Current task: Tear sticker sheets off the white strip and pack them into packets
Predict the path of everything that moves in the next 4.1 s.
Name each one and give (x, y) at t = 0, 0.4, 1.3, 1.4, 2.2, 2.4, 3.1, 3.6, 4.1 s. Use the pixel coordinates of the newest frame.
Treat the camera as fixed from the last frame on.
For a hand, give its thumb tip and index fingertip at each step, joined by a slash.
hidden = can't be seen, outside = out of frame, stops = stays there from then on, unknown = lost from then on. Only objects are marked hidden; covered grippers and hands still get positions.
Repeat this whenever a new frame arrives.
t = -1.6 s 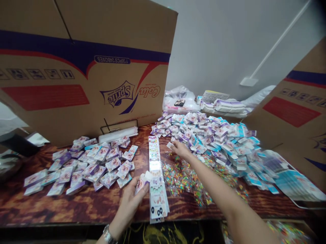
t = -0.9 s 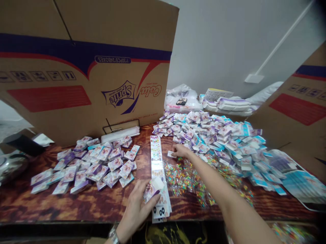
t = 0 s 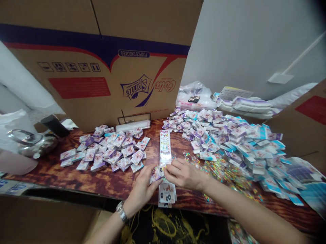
left hand: (159, 179)/(158, 166) (159, 180)/(160, 167) (156, 178)/(159, 166) (156, 178)/(158, 165) (158, 182)/(163, 171) (158, 182)/(161, 169) (157, 180)/(154, 165) (156, 179)/(154, 161) (157, 178)/(153, 160)
right hand: (169, 174)/(166, 175) (166, 177)/(161, 179) (164, 176)/(160, 174) (165, 178)/(160, 175) (164, 174)/(162, 170) (165, 174)/(161, 172) (164, 174)/(158, 172) (163, 176)/(156, 169) (161, 182)/(156, 167)

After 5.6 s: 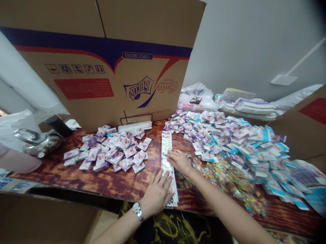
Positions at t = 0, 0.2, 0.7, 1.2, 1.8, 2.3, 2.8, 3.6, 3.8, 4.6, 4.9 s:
purple and white packet: hidden hidden hidden hidden hidden hidden hidden (195, 147) (190, 145) (163, 175) (164, 176)
white sticker sheet: (168, 166) (168, 165) (162, 167) (168, 172) (162, 175) (164, 176) (163, 176) hidden hidden (188, 155) (185, 156)
left hand: (172, 193)/(174, 178) (172, 193)/(174, 178) (158, 160)/(168, 165) (167, 179)/(172, 181) (158, 167)/(170, 171) (165, 178)/(172, 174) (164, 181)/(165, 168) (170, 178)/(171, 175) (168, 177)/(170, 173) (164, 181)/(163, 167) (165, 183)/(164, 169)
right hand: (168, 159)/(166, 156) (168, 159)/(167, 159) (174, 179)/(167, 177) (175, 161)/(169, 154) (169, 188)/(160, 181) (165, 179)/(164, 177) (165, 178)/(167, 182) (193, 147)/(195, 145) (189, 148)/(190, 145) (186, 152)/(186, 152) (183, 153)/(183, 151)

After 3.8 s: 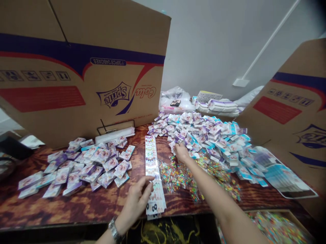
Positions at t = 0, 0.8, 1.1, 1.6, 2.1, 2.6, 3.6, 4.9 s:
purple and white packet: (174, 147) (147, 184) (148, 185) (147, 185) (149, 186) (149, 189) (144, 187) (145, 187)
white sticker sheet: hidden (172, 157) (171, 158) (171, 155) (173, 162) (174, 157) (154, 179) (151, 183)
small bag of colorful beads: hidden hidden hidden hidden hidden (180, 162) (150, 179) (148, 182)
left hand: (152, 185)/(154, 180) (149, 190)/(147, 175) (150, 192)/(148, 177) (148, 191)/(147, 178) (151, 194)/(150, 179) (151, 195)/(150, 180) (149, 191)/(146, 178) (148, 192)/(147, 177)
right hand: (173, 150)/(174, 147) (170, 155)/(171, 154) (168, 156)/(168, 154) (169, 155)/(169, 152) (170, 160)/(171, 157) (170, 156)/(172, 156) (157, 183)/(153, 183) (156, 190)/(150, 191)

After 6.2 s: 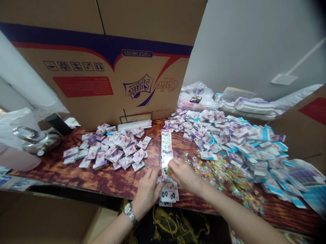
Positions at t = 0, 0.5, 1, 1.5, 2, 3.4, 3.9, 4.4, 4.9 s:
purple and white packet: (161, 176) (162, 175) (163, 174) (166, 175) (165, 175) (163, 172) (164, 174) (130, 141) hidden
left hand: (160, 181)/(163, 170) (160, 180)/(163, 168) (160, 180)/(164, 167) (163, 183)/(169, 171) (162, 180)/(167, 171) (162, 179)/(161, 162) (160, 178)/(160, 163) (133, 150)/(132, 137) (170, 192)/(173, 176)
right hand: (173, 171)/(170, 173) (170, 170)/(167, 173) (169, 171)/(166, 170) (168, 175)/(165, 167) (172, 175)/(166, 173) (169, 175)/(167, 164) (167, 178)/(165, 166) (171, 156)/(168, 147) (168, 164)/(165, 147)

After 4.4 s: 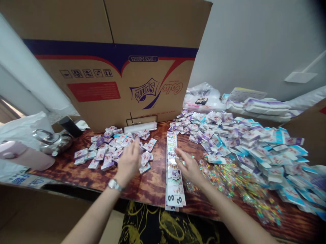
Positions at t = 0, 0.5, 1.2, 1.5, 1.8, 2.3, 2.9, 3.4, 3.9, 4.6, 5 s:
blue and white packet: hidden hidden hidden hidden hidden hidden hidden hidden hidden (216, 158) (208, 156)
white sticker sheet: (173, 169) (173, 169) (172, 170) (172, 168) (168, 166) (170, 180) (164, 176) (163, 177) (166, 177) (174, 175) (180, 167)
left hand: (139, 153)/(138, 139) (177, 196)/(179, 179) (178, 184)/(181, 186) (180, 188)/(181, 187) (161, 166)/(174, 172) (173, 185)/(177, 186) (162, 170)/(171, 170) (168, 172)/(170, 171) (166, 172)/(172, 172) (173, 182)/(171, 174) (177, 182)/(178, 177)
right hand: (177, 159)/(174, 149) (173, 166)/(171, 150) (174, 160)/(172, 149) (171, 160)/(169, 157) (177, 176)/(169, 173) (178, 167)/(172, 163) (173, 189)/(165, 182) (174, 192)/(166, 184) (172, 178)/(166, 177) (181, 172)/(182, 176) (210, 156)/(210, 160)

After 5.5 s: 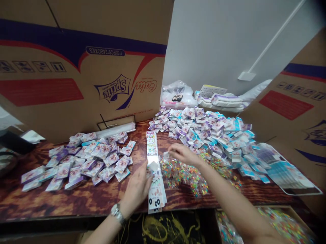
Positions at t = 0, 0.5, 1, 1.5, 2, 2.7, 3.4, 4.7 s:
blue and white packet: (152, 169) (145, 178) (143, 180) (141, 187) (143, 187) (143, 184) (147, 179) (148, 181)
white sticker sheet: (166, 157) (172, 154) (168, 153) (154, 175) (152, 178) hidden hidden hidden
small bag of colorful beads: hidden (178, 157) (171, 159) (150, 177) (148, 180) hidden hidden hidden
left hand: (153, 178)/(151, 162) (150, 182)/(147, 170) (149, 183)/(146, 168) (147, 189)/(147, 172) (147, 192)/(149, 174) (144, 188)/(147, 171) (145, 188)/(151, 172) (145, 185)/(149, 174)
right hand: (169, 154)/(167, 157) (170, 154)/(169, 152) (166, 154)/(165, 150) (157, 179)/(155, 181) (157, 182)/(151, 184) (153, 179)/(146, 179) (152, 177)/(150, 170) (152, 176)/(148, 178)

